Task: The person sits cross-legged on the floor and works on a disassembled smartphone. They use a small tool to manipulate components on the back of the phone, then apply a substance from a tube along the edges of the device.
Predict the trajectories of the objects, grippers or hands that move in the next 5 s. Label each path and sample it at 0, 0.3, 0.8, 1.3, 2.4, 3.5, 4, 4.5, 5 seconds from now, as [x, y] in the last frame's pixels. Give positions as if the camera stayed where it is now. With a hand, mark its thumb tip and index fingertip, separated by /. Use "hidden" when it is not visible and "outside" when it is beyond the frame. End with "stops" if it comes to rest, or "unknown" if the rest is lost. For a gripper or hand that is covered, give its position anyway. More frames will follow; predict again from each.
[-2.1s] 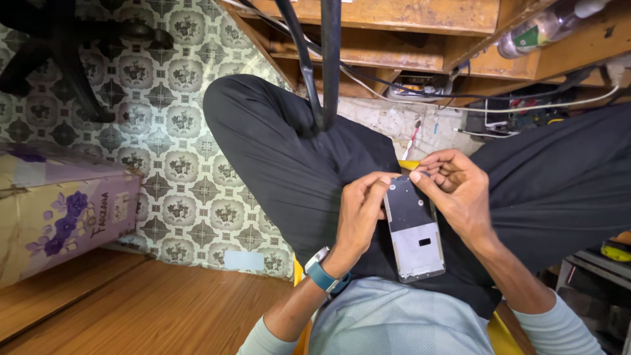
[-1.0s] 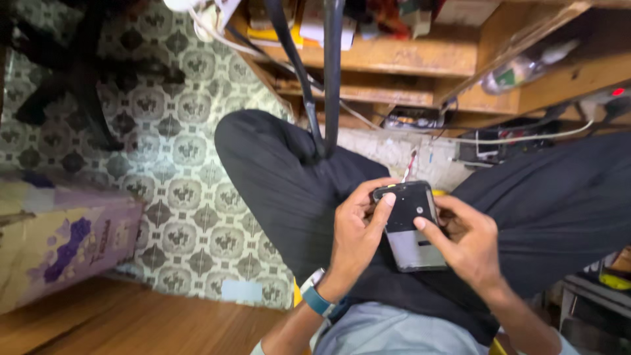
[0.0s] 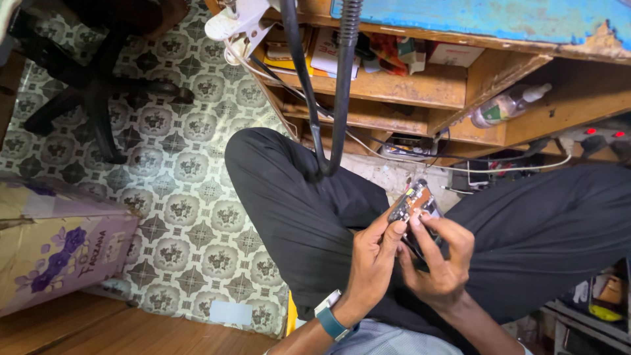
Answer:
disassembled smartphone frame: [419, 212] [421, 225] [403, 249] [400, 250] [410, 204] [409, 214] [399, 205] [390, 204] [385, 200]
white and teal glue tube: hidden hidden hidden hidden hidden outside [522, 220] [525, 202] [495, 239]
left hand: [402, 222]/[408, 199] [402, 218]/[378, 192] [385, 206]/[392, 198] [389, 205]/[389, 201] [412, 231]/[392, 190] [362, 196]/[383, 185] [367, 184]/[387, 179] [342, 177]/[368, 176] [388, 200]/[383, 184]
right hand: [404, 239]/[418, 222] [432, 227]/[440, 209] [417, 207]/[413, 197] [403, 208]/[405, 201] [424, 212]/[435, 207] outside [517, 291]/[546, 221] [512, 267]/[528, 177] [468, 244]/[477, 214]

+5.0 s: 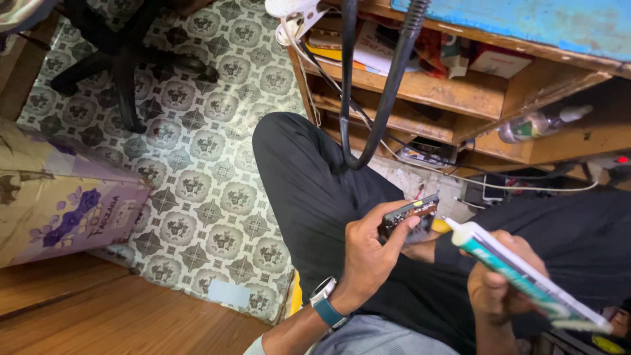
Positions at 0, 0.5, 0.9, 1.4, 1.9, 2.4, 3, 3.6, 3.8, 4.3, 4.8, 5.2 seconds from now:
disassembled smartphone frame: [410, 219] [403, 220] [392, 209] [395, 214] [396, 214] [396, 216] [396, 216] [396, 216] [397, 217] [396, 216] [399, 227] [392, 234]
white and teal glue tube: [525, 276] [478, 267] [462, 253] [457, 253] [456, 254] [456, 255] [461, 255] [455, 256] [461, 255] [453, 255] outside outside
left hand: [414, 220]/[410, 202] [406, 218]/[405, 203] [396, 208]/[389, 199] [399, 213]/[393, 208] [399, 214]/[393, 208] [400, 215]/[395, 207] [399, 216]/[395, 207] [402, 215]/[395, 208] [400, 216]/[395, 207] [399, 216]/[395, 207] [393, 223]/[383, 205] [383, 222]/[367, 200]
right hand: [495, 278]/[506, 247] [449, 255]/[457, 233] [435, 239]/[443, 223] [431, 237]/[438, 222] [430, 237]/[437, 224] [431, 238]/[440, 224] [437, 235]/[443, 224] [430, 237]/[438, 227] [437, 232]/[443, 223] [430, 239]/[437, 230] outside outside

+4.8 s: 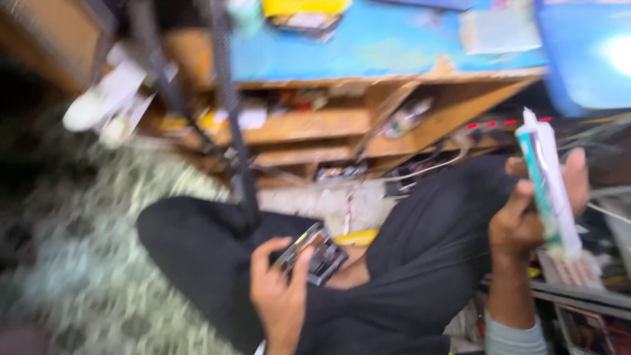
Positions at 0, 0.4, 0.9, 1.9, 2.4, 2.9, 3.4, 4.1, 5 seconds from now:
disassembled smartphone frame: [314, 256] [318, 260] [328, 261] [341, 233] [340, 273] [345, 289] [343, 292] [346, 298] [347, 300]
white and teal glue tube: [548, 185] outside outside hidden hidden hidden hidden hidden hidden
left hand: [307, 255]/[291, 241] [305, 253]/[282, 238] [316, 247]/[295, 235] [355, 262]/[334, 230] [322, 244]/[301, 223] [327, 252]/[318, 239] [326, 254]/[324, 244] [329, 261]/[326, 246] [330, 252]/[325, 249]
right hand: [518, 178]/[572, 158] [608, 100]/outside outside [346, 245]/[350, 227] [348, 253]/[344, 217] [350, 249]/[343, 240] [350, 250]/[340, 239] [349, 251]/[338, 244] [343, 251]/[337, 243]

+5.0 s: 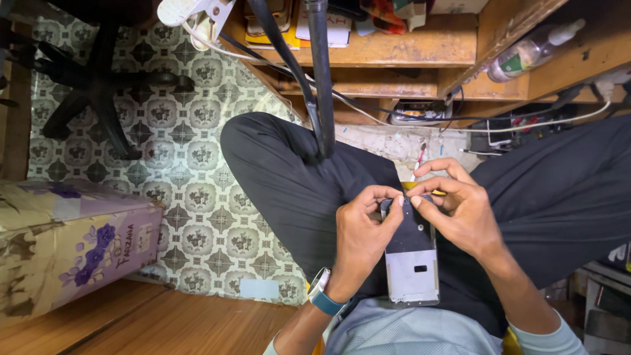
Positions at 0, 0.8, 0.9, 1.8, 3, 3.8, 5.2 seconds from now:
disassembled smartphone frame: [410, 250] [413, 251] [413, 250] [411, 240] [414, 242] [410, 239] [416, 238]
left hand: [401, 199]/[396, 195] [399, 205]/[405, 192] [397, 205]/[403, 195] [390, 197]/[390, 189] [399, 195]/[396, 190] [398, 196]/[394, 188] [390, 193]/[393, 186]
right hand: [416, 201]/[411, 191] [423, 203]/[416, 194] [424, 205]/[418, 194] [417, 196]/[414, 189] [415, 194]/[419, 170] [414, 192]/[417, 171] [411, 187]/[410, 183]

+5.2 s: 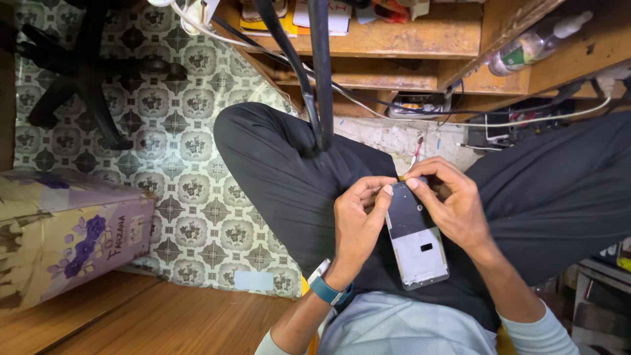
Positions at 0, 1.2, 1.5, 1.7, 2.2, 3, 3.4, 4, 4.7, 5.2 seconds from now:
right hand: [411, 183]/[410, 179] [408, 184]/[406, 179] [412, 182]/[408, 181] [412, 183]/[408, 182] [408, 183]/[406, 179] [404, 182]/[401, 179] [408, 179]/[409, 160] [407, 181]/[414, 158] [408, 182]/[420, 162] [407, 183]/[421, 163]

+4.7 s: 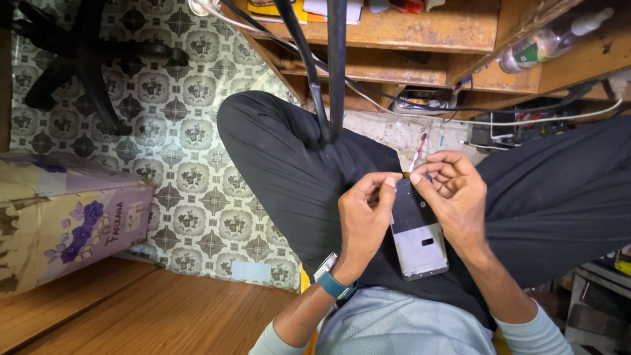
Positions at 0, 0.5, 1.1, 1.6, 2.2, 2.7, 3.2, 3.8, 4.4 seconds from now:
left hand: [393, 180]/[398, 176] [399, 183]/[398, 178] [399, 182]/[398, 177] [398, 183]/[396, 176] [399, 181]/[398, 175] [403, 185]/[401, 176] [397, 187]/[403, 176] [403, 191]/[398, 179] [404, 188]/[402, 179]
right hand: [416, 179]/[429, 158] [415, 179]/[430, 160] [417, 180]/[428, 157] [417, 179]/[428, 158] [425, 177]/[426, 163] [426, 187]/[421, 177] [424, 190]/[422, 177] [421, 190]/[419, 177] [419, 187]/[425, 158]

